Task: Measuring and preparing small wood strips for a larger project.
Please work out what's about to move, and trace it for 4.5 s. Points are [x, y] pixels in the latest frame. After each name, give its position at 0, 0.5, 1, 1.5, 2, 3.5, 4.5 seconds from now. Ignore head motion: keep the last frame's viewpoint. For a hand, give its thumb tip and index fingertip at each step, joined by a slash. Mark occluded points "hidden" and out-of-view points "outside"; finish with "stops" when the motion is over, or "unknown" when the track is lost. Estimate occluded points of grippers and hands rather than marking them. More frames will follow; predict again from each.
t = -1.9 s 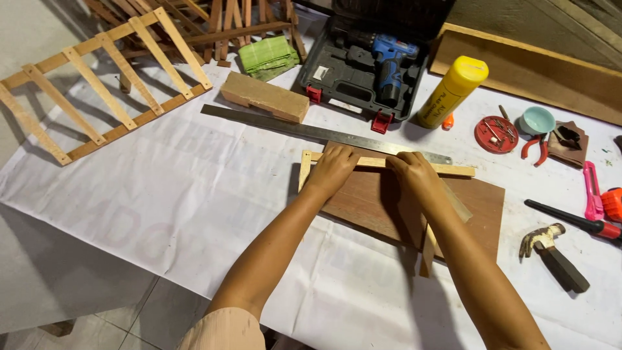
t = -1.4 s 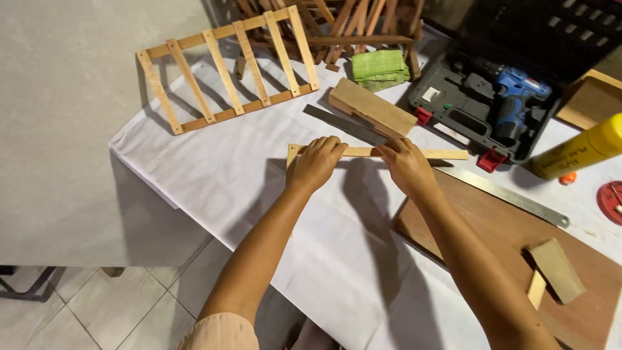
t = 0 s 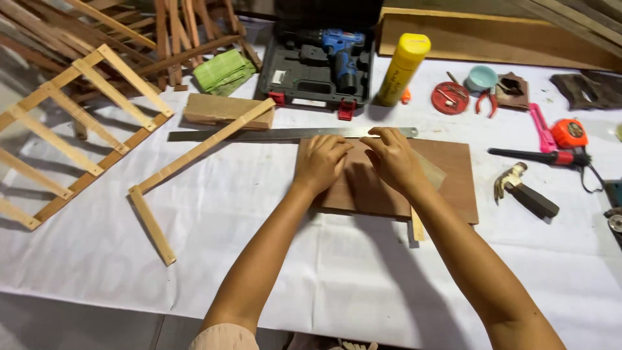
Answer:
short wood strip: [417, 222] [435, 197] [442, 203] [440, 194] [436, 194] [439, 196] [441, 177]
folded sandpaper: [431, 173] [421, 161] [438, 170] [423, 174] [416, 160] [419, 166] [440, 166]
left hand: [345, 155]/[350, 146] [427, 198]/[416, 177] [424, 187]/[409, 187] [429, 201]/[416, 193] [426, 203]/[413, 195] [431, 206]/[414, 203] [425, 199]/[411, 173]
right hand: [370, 154]/[362, 139] [428, 185]/[426, 159] [450, 186]/[441, 165] [433, 200]/[429, 174] [433, 179]/[420, 160] [434, 183]/[425, 165] [451, 182]/[444, 164]

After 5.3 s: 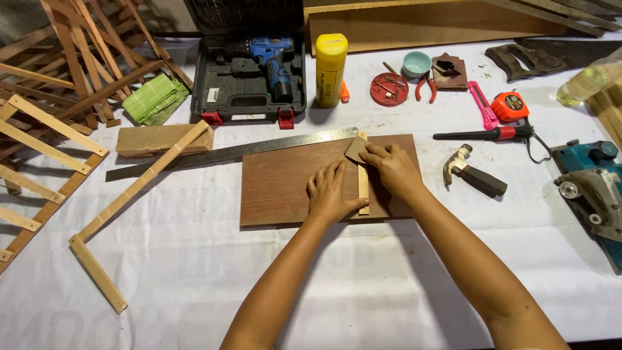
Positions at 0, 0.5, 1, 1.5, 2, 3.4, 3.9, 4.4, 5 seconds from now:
short wood strip: [363, 175] [362, 177] [362, 170] [363, 181] [364, 171] [359, 191] stops
folded sandpaper: [359, 152] [351, 158] [353, 180] [359, 164] [377, 165] [355, 173] [352, 168] [349, 159] [350, 157]
left hand: [368, 204]/[343, 160] [367, 206]/[342, 161] [365, 206]/[342, 162] [365, 221]/[350, 171] [360, 187]/[368, 179] [358, 187]/[346, 192] stops
right hand: [377, 164]/[363, 151] [365, 169]/[355, 156] [367, 196]/[356, 180] [375, 183]/[362, 165] [399, 186]/[380, 164] [370, 190]/[358, 173] [369, 186]/[355, 171] [364, 177]/[352, 159] [365, 174]/[353, 158]

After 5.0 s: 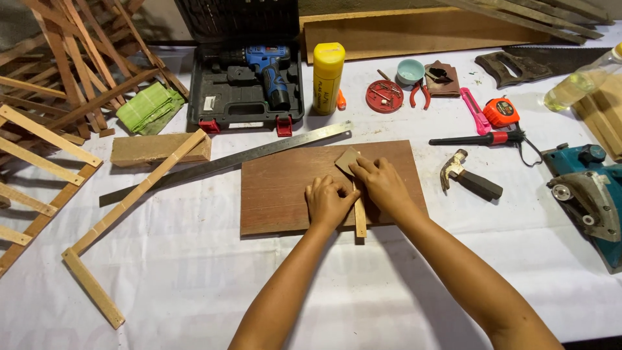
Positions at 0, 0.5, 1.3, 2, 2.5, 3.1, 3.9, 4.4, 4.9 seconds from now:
short wood strip: [359, 196] [358, 195] [359, 196] [355, 190] [352, 189] [352, 193] [355, 192] [355, 180] [353, 178]
folded sandpaper: [349, 162] [347, 154] [358, 150] [381, 161] [343, 171] [347, 174] [346, 171] [350, 172] [347, 144]
left hand: [359, 194]/[346, 197] [361, 194]/[345, 199] [371, 200]/[347, 190] [353, 183]/[345, 175] [356, 199]/[346, 182] [353, 201]/[347, 188] [352, 201]/[349, 188] [354, 195]/[349, 187] [357, 194]/[349, 185]
right hand: [364, 179]/[353, 163] [363, 170]/[351, 154] [377, 167]/[361, 149] [397, 180]/[383, 154] [362, 190]/[349, 172] [364, 195]/[350, 177] [361, 190]/[351, 171] [366, 190]/[353, 175] [362, 157]/[350, 144]

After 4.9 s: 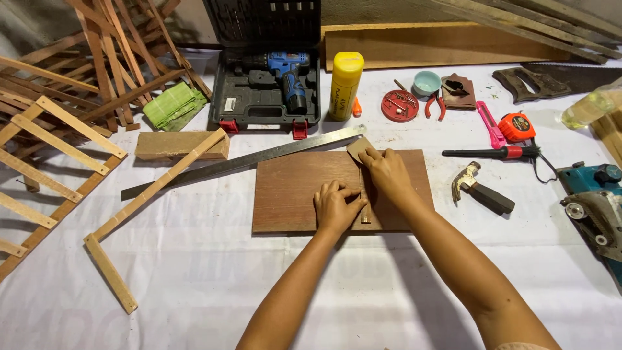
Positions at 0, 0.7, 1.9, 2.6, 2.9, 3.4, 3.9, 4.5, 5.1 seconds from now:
folded sandpaper: [360, 151] [357, 150] [365, 181] [368, 190] [362, 157] [379, 154] [396, 169] [372, 171] [360, 184]
left hand: [367, 201]/[359, 192] [366, 202]/[359, 194] [366, 204]/[358, 203] [366, 208]/[360, 205] [367, 207]/[359, 204] [364, 198]/[360, 195] [363, 186]/[363, 179] [366, 193]/[350, 186] [365, 205]/[336, 169]
right hand: [374, 165]/[363, 151] [371, 163]/[359, 150] [378, 200]/[370, 180] [380, 217]/[371, 193] [374, 175]/[365, 158] [401, 177]/[383, 155] [413, 191]/[399, 166] [385, 189]/[376, 170] [376, 201]/[363, 184]

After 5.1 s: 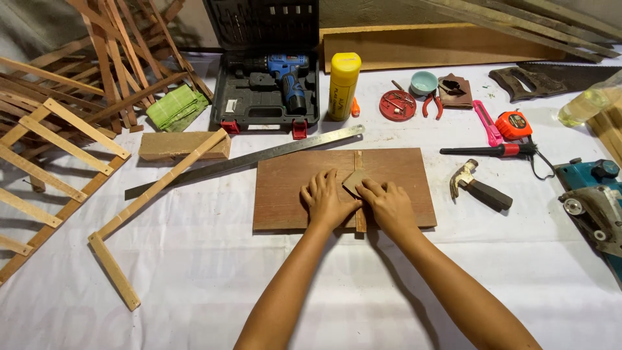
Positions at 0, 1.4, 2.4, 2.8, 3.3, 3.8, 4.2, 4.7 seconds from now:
folded sandpaper: [357, 184] [356, 189] [351, 155] [356, 191] [352, 177] [352, 160] [356, 195] [364, 156]
left hand: [362, 205]/[333, 169] [359, 211]/[341, 174] [361, 208]/[334, 168] [361, 208]/[333, 167] [360, 211]/[335, 166] [359, 209]/[335, 165] [360, 218]/[337, 169] [359, 219]/[336, 171]
right hand: [372, 201]/[359, 184] [375, 209]/[359, 189] [365, 171]/[351, 155] [376, 213]/[358, 192] [367, 195]/[354, 177] [365, 178]/[353, 161] [371, 217]/[359, 197] [375, 174]/[367, 151]

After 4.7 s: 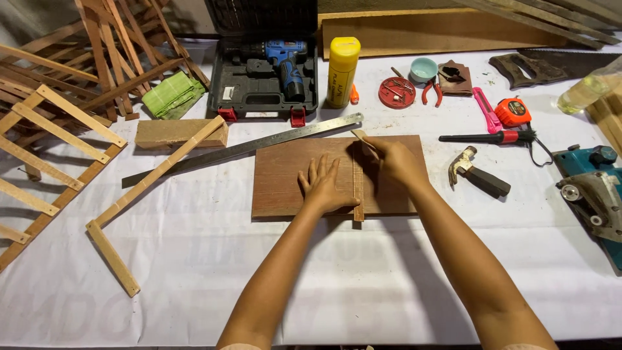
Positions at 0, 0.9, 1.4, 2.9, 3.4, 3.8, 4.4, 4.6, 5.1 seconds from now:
folded sandpaper: [364, 143] [354, 141] [352, 145] [359, 146] [390, 158] [392, 165] [359, 151] [356, 149] [354, 178]
left hand: [358, 206]/[335, 158] [360, 181]/[327, 145] [360, 182]/[331, 148] [365, 188]/[334, 149] [364, 184]/[357, 157] [359, 182]/[354, 164] [357, 192]/[334, 172] [356, 191]/[333, 170] [360, 198]/[341, 166]
right hand: [374, 161]/[367, 138] [368, 158]/[357, 142] [366, 160]/[355, 146] [377, 158]/[364, 144] [393, 172]/[389, 156] [396, 178]/[393, 162] [372, 166]/[360, 152] [369, 167]/[356, 152] [367, 200]/[356, 180]

